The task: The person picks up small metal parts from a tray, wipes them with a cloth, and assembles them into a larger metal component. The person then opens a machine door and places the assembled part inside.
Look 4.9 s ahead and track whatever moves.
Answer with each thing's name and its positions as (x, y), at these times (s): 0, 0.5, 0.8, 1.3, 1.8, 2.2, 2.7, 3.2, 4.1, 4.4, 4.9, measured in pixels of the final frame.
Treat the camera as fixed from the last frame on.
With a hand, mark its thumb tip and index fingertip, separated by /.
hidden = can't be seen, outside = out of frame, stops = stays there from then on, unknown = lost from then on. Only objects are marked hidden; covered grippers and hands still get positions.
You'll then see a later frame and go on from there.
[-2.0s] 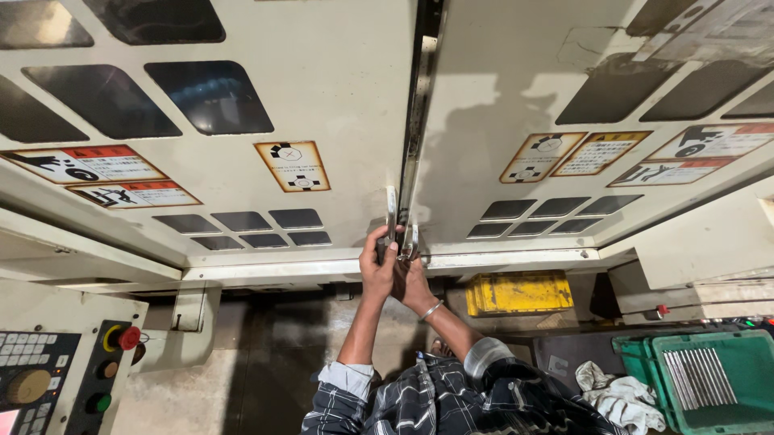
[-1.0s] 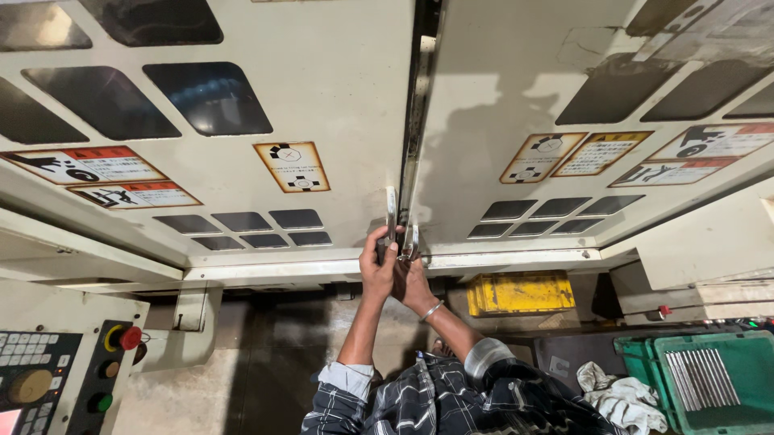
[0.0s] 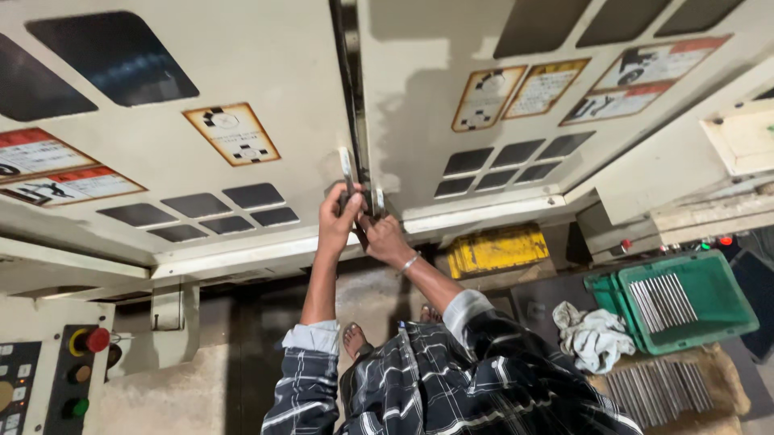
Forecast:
left hand: (359, 195)/(361, 189) (366, 204)/(358, 194) (369, 207)/(358, 198) (372, 206)/(360, 193) (363, 200)/(355, 190) (364, 195)/(348, 182) (367, 197)/(353, 182) (364, 202)/(352, 180) (358, 202)/(349, 182) stops
right hand: (360, 231)/(355, 213) (363, 230)/(360, 210) (361, 239)/(363, 209) (353, 236)/(356, 212) (353, 231)/(352, 204) (347, 228)/(349, 210) (349, 234)/(355, 222) (350, 233)/(351, 219) (349, 234)/(349, 225) stops

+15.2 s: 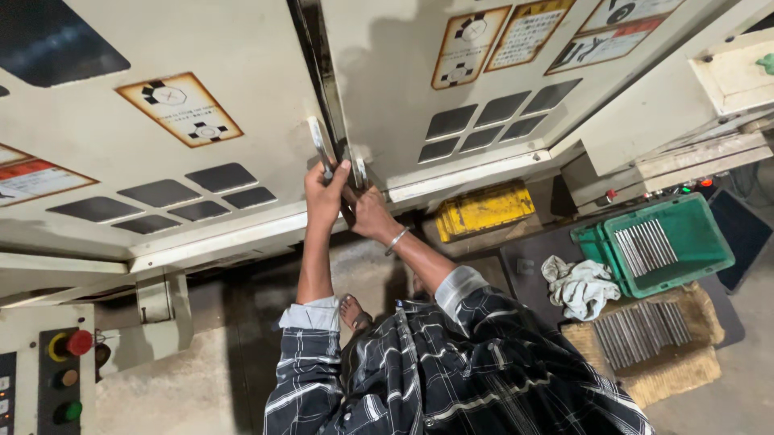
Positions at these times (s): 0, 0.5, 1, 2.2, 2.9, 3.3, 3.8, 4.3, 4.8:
cream sliding door with one yellow label: (97, 111) (97, 111) (97, 111) (97, 111) (97, 111) (97, 111) (121, 167) (103, 205) (75, 305)
cream sliding door with two yellow labels: (508, 42) (508, 42) (508, 42) (508, 42) (508, 42) (508, 42) (491, 93) (569, 100) (585, 110)
dark steel rod: (329, 178) (330, 176) (330, 177) (328, 177) (326, 178) (326, 174) (302, 177) (213, 245) (63, 329)
short steel rod: (351, 208) (350, 207) (352, 210) (349, 206) (349, 208) (348, 206) (358, 204) (472, 160) (499, 179)
left hand: (347, 163)/(340, 178) (348, 162)/(341, 172) (351, 169)/(340, 170) (346, 164)/(337, 175) (341, 163)/(334, 175) (340, 160)/(333, 173) (317, 166)/(313, 172) (173, 228)/(189, 217) (24, 337)/(52, 323)
right hand: (345, 208)/(338, 185) (347, 203)/(337, 174) (344, 200)/(337, 170) (345, 201)/(339, 175) (346, 206)/(342, 173) (346, 204)/(343, 172) (356, 199)/(348, 171) (464, 169)/(476, 138) (492, 175)/(513, 146)

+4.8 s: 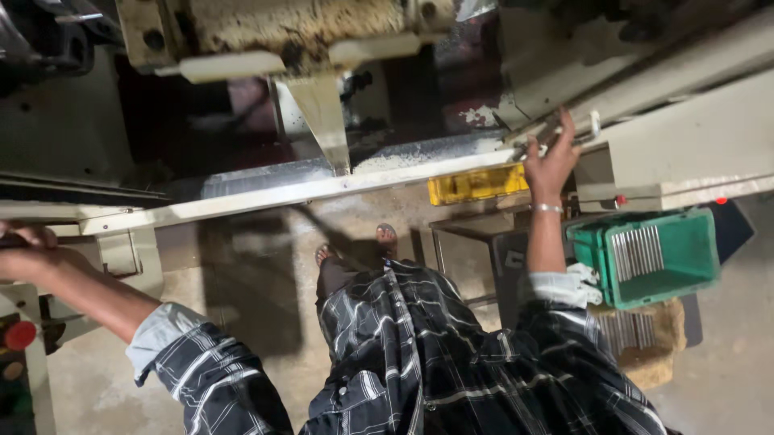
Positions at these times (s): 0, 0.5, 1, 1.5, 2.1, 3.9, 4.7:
cream sliding door with one yellow label: (30, 214) outside (72, 401) (72, 401) (72, 401) hidden hidden
cream sliding door with two yellow labels: (653, 79) hidden hidden hidden hidden (590, 147) (590, 147)
dark steel rod: (14, 239) (91, 275) (183, 345) (190, 323) (192, 292) hidden hidden
short steel rod: (536, 145) (351, 216) (267, 95) (317, 91) (290, 82) hidden hidden
shiny machined steel rod: hidden (174, 19) (174, 19) (268, 102) hidden (362, 263) (297, 64)
left hand: outside/(1, 232) (22, 296)/(61, 264) (167, 363)/(202, 337) (160, 343)/(200, 322) (172, 311)/(205, 287) unknown
right hand: (528, 139)/(563, 109) (351, 223)/(339, 208) (287, 87)/(300, 72) (308, 104)/(329, 84) (303, 110)/(309, 101) (390, 270)/(399, 222) (314, 67)/(287, 67)

